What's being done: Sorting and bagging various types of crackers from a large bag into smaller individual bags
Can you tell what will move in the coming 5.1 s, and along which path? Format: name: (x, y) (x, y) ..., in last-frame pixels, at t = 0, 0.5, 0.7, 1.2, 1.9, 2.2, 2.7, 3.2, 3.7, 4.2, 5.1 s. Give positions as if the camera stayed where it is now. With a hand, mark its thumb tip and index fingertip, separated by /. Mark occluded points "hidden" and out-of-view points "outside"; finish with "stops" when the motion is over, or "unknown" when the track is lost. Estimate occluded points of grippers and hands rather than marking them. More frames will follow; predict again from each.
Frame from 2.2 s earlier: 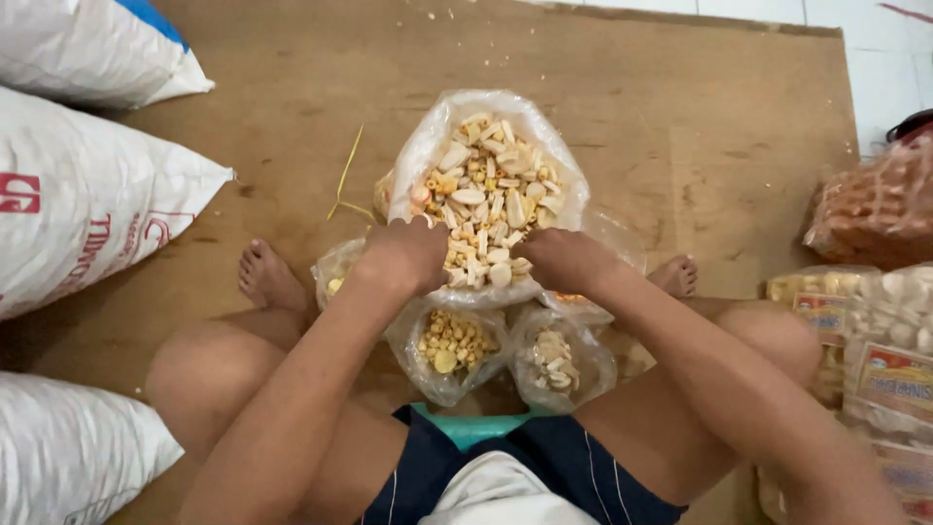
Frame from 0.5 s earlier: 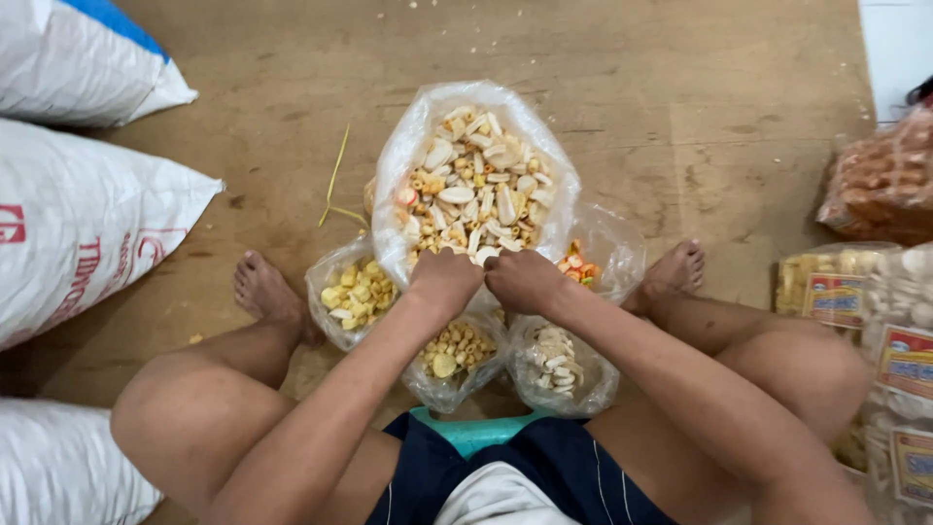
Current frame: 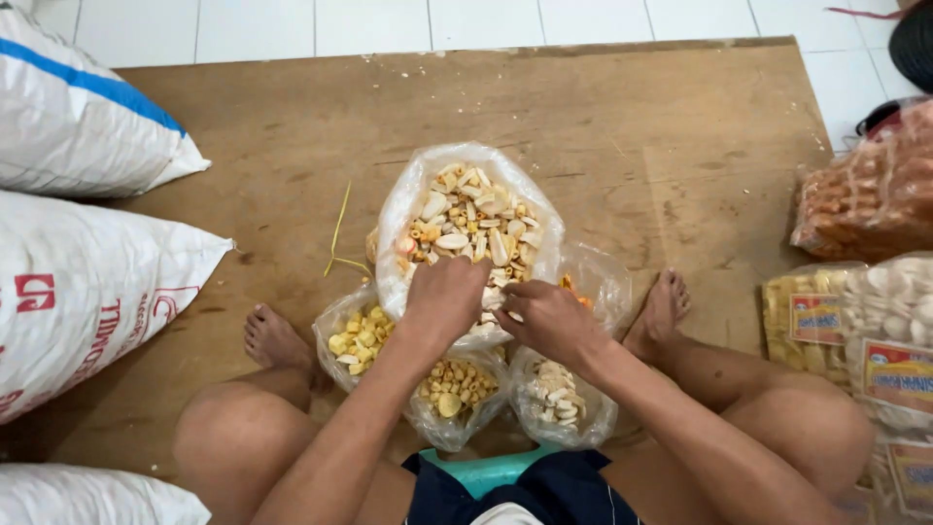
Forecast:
white ridged oblong cracker: hidden (485, 255) (495, 265) (504, 270) (498, 265) (499, 263) (495, 261) (489, 265) (493, 276) (526, 333) hidden
white ridged oblong cracker: hidden (501, 257) (526, 262) (520, 265) (512, 257) (513, 253) (509, 255) (505, 258) (500, 265) (535, 327) hidden
left hand: (472, 295)/(483, 283) (487, 280)/(472, 245) (502, 289)/(488, 261) (521, 290)/(508, 267) (514, 279)/(502, 267) (506, 274)/(503, 260) (501, 277)/(497, 259) (497, 280)/(492, 263) (506, 292)/(488, 264) (496, 307)/(481, 271) (458, 353)/(452, 318)
right hand: (494, 315)/(508, 313) (520, 288)/(512, 259) (535, 269)/(517, 251) (529, 285)/(527, 267) (521, 275)/(519, 253) (519, 271)/(517, 247) (511, 272)/(510, 247) (513, 273)/(509, 255) (504, 312)/(499, 254) (540, 332)/(521, 320) (499, 310)/(473, 303)

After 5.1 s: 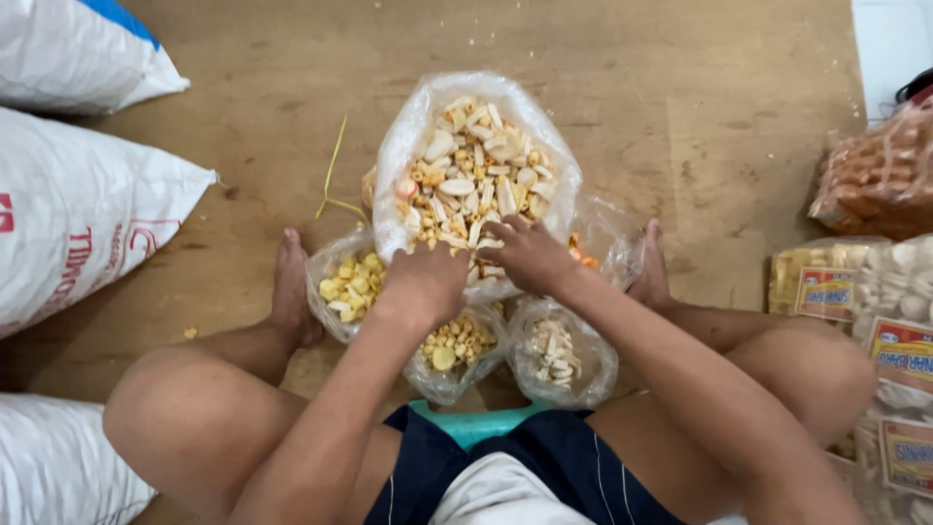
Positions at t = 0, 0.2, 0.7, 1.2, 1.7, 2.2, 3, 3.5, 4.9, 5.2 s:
white rounded cracker: hidden hidden hidden hidden (500, 225) (508, 232) (480, 197) (501, 200) hidden hidden
narrow white cracker: hidden hidden hidden hidden hidden (531, 224) (541, 193) (523, 202) hidden hidden
left hand: (460, 307)/(456, 270) (458, 306)/(454, 271) (455, 306)/(448, 269) (455, 302)/(454, 265) (512, 248)/(495, 209) (530, 248)/(514, 208) (483, 229)/(494, 176) (501, 224)/(506, 173) (451, 319)/(450, 290) (480, 298)/(475, 280)
right hand: (506, 265)/(479, 256) (502, 264)/(476, 255) (511, 251)/(488, 249) (507, 254)/(496, 250) (514, 233)/(507, 218) (520, 236)/(515, 225) (531, 218)/(530, 181) (513, 226)/(519, 198) (536, 286)/(531, 268) (517, 261)/(502, 253)

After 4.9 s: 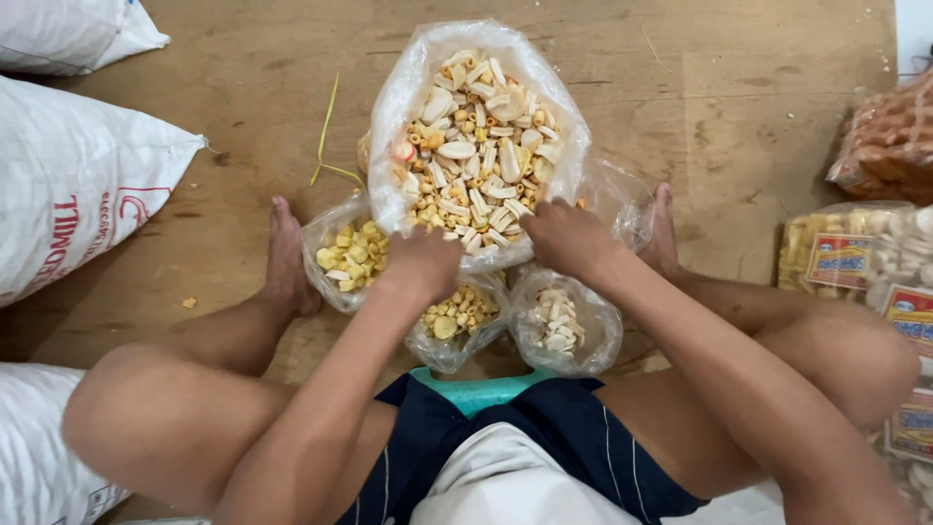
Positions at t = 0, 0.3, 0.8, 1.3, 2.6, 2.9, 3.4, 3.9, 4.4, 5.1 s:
left hand: (453, 288)/(451, 258) (482, 267)/(477, 248) (465, 241)/(473, 237) (464, 240)/(468, 225) (556, 359)/(550, 346) (474, 283)/(473, 261) (457, 252)/(456, 256) (451, 253)/(455, 253) (490, 249)/(484, 202) (517, 246)/(510, 206)
right hand: (541, 254)/(535, 235) (520, 227)/(505, 219) (516, 233)/(513, 221) (530, 224)/(534, 213) (647, 240)/(611, 241) (536, 291)/(522, 282) (499, 242)/(493, 233) (496, 235)/(497, 231) (487, 225)/(485, 224) (525, 228)/(529, 224)

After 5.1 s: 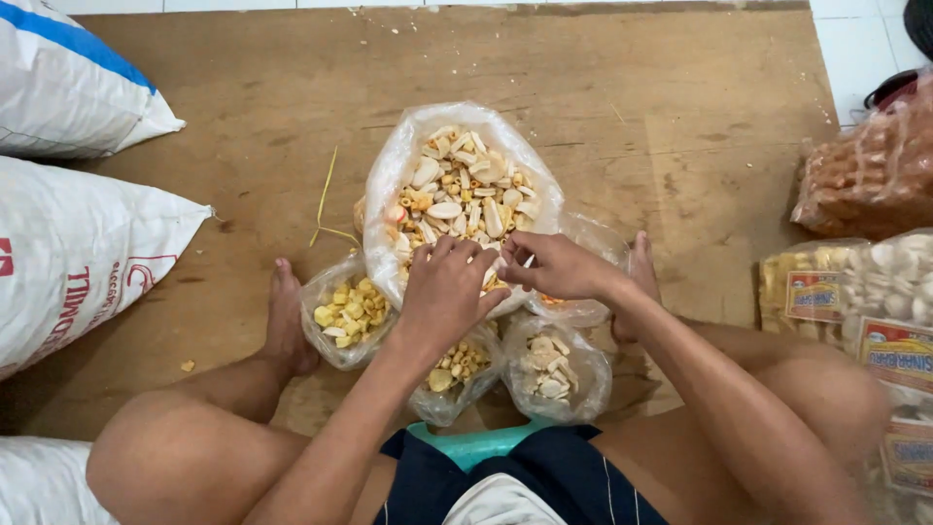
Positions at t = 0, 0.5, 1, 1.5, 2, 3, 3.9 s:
left hand: (498, 292)/(490, 257) (443, 301)/(447, 300) (440, 296)/(446, 297) (440, 289)/(446, 292) (439, 290)/(444, 287) (490, 239)/(483, 226) (494, 236)/(477, 212)
right hand: (503, 276)/(508, 272) (529, 328)/(525, 326) (486, 255)/(476, 248) (488, 256)/(478, 252) (490, 268)/(480, 266) (496, 233)/(485, 195) (497, 245)/(487, 209)

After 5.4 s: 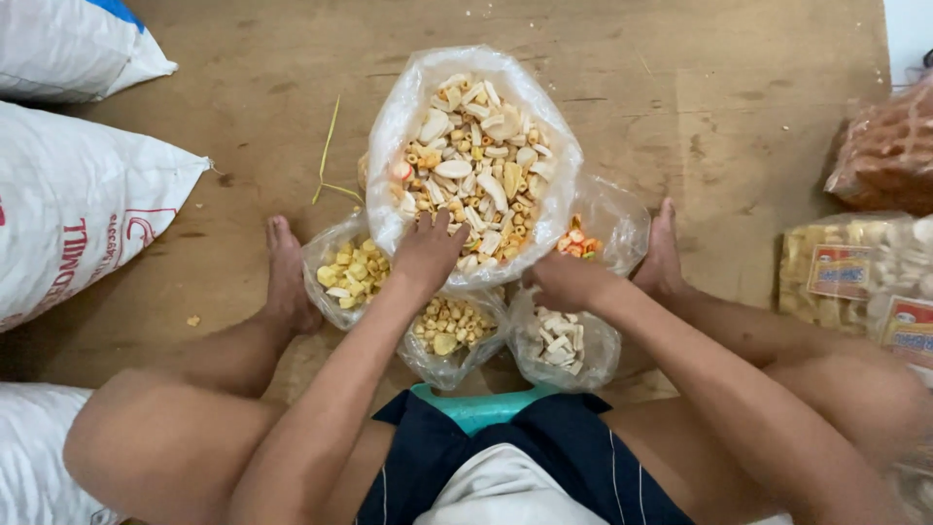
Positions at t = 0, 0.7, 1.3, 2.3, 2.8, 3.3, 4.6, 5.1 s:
large white oval cracker: (493, 191) (493, 191) (493, 191) (493, 191) (485, 183) (508, 209) (562, 368) (562, 368)
left hand: (443, 256)/(466, 239) (441, 228)/(458, 214) (464, 313)/(489, 277) (513, 410)/(508, 367) (435, 298)/(440, 255) (419, 292)/(425, 279) (418, 265)/(426, 245) (412, 263)/(418, 244)
right hand: (536, 304)/(533, 295) (483, 248)/(470, 232) (507, 280)/(513, 272) (525, 259)/(513, 232) (505, 228)/(478, 208) (525, 228)/(527, 225) (511, 235)/(507, 234) (519, 246)/(517, 245)

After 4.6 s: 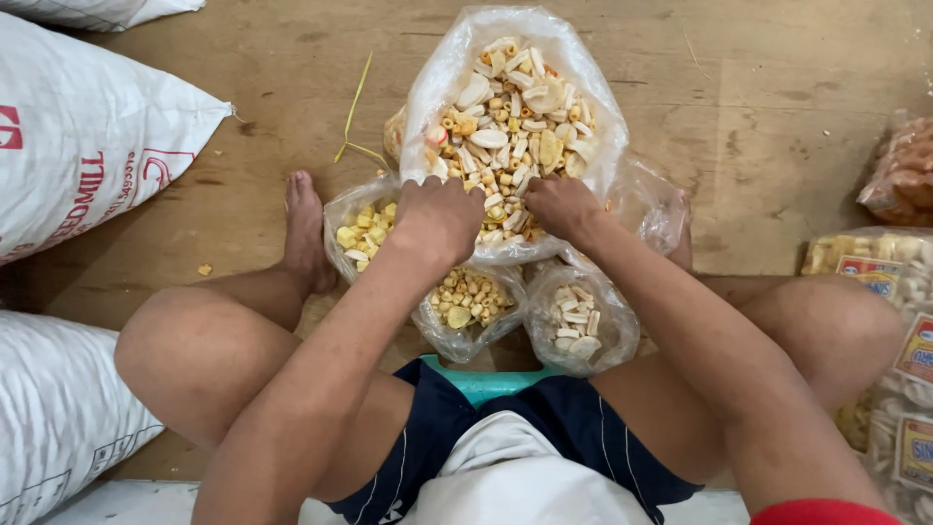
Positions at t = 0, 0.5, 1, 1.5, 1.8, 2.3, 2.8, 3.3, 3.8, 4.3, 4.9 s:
yellow oval cracker: (550, 149) (550, 149) (550, 149) (550, 149) (550, 149) (550, 149) (550, 149) (536, 161) (519, 175) (504, 229) hidden
small pale yellow cracker: hidden hidden hidden (515, 199) (501, 243) (482, 279) hidden hidden hidden hidden hidden
left hand: (458, 230)/(465, 210) (453, 228)/(458, 208) (447, 224)/(452, 203) (468, 201)/(476, 183) (455, 206)/(447, 189) (446, 234)/(444, 217) (459, 229)/(455, 216) (468, 228)/(471, 223) (480, 217)/(491, 152) (494, 254)/(490, 212) (466, 314)/(461, 288)
right hand: (543, 211)/(538, 210) (547, 224)/(546, 222) (543, 228)/(546, 222) (520, 210)/(529, 208) (513, 252)/(519, 251) (493, 293)/(490, 283) (574, 186)/(551, 162) (556, 183)/(542, 163) (538, 168)/(517, 163) (517, 241)/(503, 209) (534, 277)/(515, 265)

